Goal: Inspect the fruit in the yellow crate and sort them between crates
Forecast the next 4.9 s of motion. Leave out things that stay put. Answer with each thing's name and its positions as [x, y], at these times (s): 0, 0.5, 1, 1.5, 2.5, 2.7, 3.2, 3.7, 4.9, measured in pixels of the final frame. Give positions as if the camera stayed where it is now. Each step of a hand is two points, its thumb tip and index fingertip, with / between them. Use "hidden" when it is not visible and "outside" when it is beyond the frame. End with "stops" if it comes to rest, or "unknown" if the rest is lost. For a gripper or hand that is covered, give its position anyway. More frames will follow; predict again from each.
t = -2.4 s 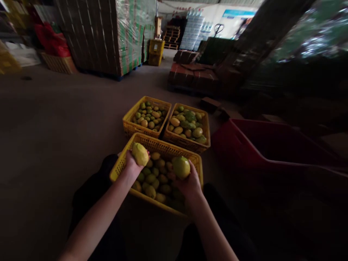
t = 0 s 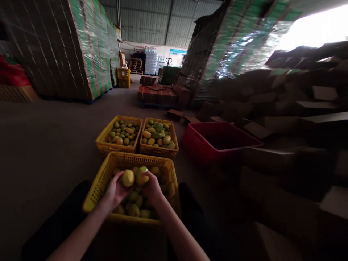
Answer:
pale yellow-green lemon: [128, 178] [125, 167] [124, 167] [113, 172] [120, 176] [123, 175] [124, 173] [127, 179] [126, 175]
green lemon with yellowish patch: [142, 175] [147, 168] [143, 169] [140, 173] [137, 174] [140, 171] [143, 177] [139, 179] [145, 174]
left hand: [124, 172]/[129, 171] [133, 174]/[123, 160] [130, 174]/[121, 161] [109, 161]/[118, 159] [118, 172]/[123, 165] [120, 169]/[123, 163] [121, 168]/[125, 163] [124, 165]/[129, 169] [122, 163]/[129, 163]
right hand: [143, 172]/[142, 172] [140, 171]/[152, 164] [139, 171]/[149, 166] [143, 169]/[139, 168] [138, 170]/[138, 167] [142, 167]/[139, 165] [144, 164]/[138, 171] [142, 166]/[138, 171] [150, 161]/[144, 165]

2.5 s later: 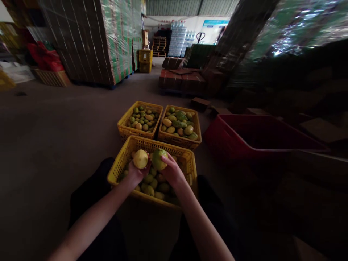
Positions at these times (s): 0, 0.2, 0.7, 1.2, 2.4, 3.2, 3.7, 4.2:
pale yellow-green lemon: [140, 159] [144, 158] [144, 157] [148, 162] [146, 158] [144, 153] [146, 159] [144, 154]
green lemon with yellowish patch: [159, 159] [162, 157] [164, 163] [160, 165] [166, 160] [167, 156] [170, 161] [167, 155]
left hand: [139, 155]/[143, 149] [140, 153]/[144, 148] [142, 151]/[145, 147] [145, 149]/[150, 153] [143, 147]/[150, 148] [141, 145]/[146, 141] [144, 144]/[148, 146] [140, 143]/[145, 143]
right hand: [161, 156]/[160, 153] [165, 153]/[161, 151] [165, 151]/[159, 157] [165, 153]/[159, 157] [173, 149]/[166, 152] [172, 148]/[169, 146] [173, 148]/[168, 152] [173, 148]/[168, 145]

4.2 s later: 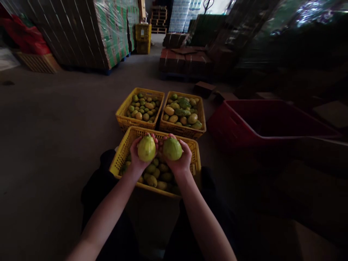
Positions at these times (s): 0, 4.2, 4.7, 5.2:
left hand: [141, 137]/[146, 136] [184, 128]/[186, 126] [141, 171]/[138, 170] [144, 163]/[141, 161]
right hand: [178, 141]/[173, 138] [198, 196]/[192, 181] [186, 178]/[184, 168] [187, 178]/[186, 168]

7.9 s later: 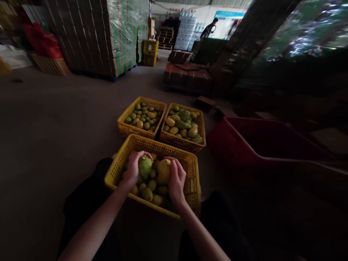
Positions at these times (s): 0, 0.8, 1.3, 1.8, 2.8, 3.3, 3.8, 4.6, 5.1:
bumpy green lemon: hidden [145, 171] [148, 163] [144, 166] [147, 154] [151, 159] [151, 165] [150, 176] [148, 175]
large yellow lemon: [164, 171] [159, 174] [165, 166] [163, 173] [175, 166] [172, 167] [164, 173] [162, 182] [162, 180]
right hand: [173, 160]/[164, 161] [165, 173]/[158, 164] [167, 157]/[163, 158] [163, 159]/[158, 162] [175, 166]/[178, 161] [168, 170]/[174, 163] [166, 167]/[164, 162] [167, 174]/[159, 171] [171, 172]/[159, 172]

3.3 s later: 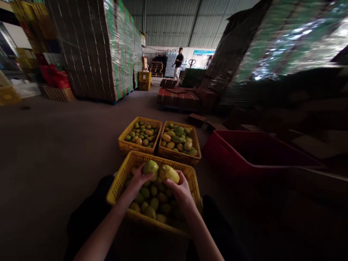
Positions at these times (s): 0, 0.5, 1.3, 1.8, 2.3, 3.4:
bumpy green lemon: [151, 170] [150, 175] [150, 185] [149, 184] hidden hidden
large yellow lemon: [169, 175] [162, 182] [161, 190] [161, 189] [162, 186] [172, 188]
right hand: [165, 178]/[170, 173] [164, 176]/[162, 172] [165, 182]/[158, 181] [168, 180]/[158, 181] [168, 175]/[162, 179] [180, 174]/[175, 182]

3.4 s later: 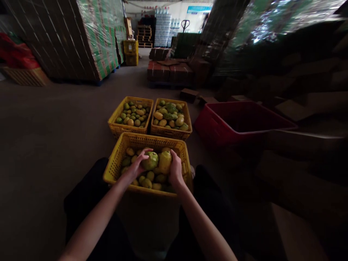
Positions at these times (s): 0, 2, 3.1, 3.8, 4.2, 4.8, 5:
bumpy green lemon: hidden [135, 153] [138, 147] [135, 143] [136, 150] [138, 162] [138, 163]
large yellow lemon: [165, 162] hidden [163, 153] [163, 149] [155, 153] [155, 162] [153, 160]

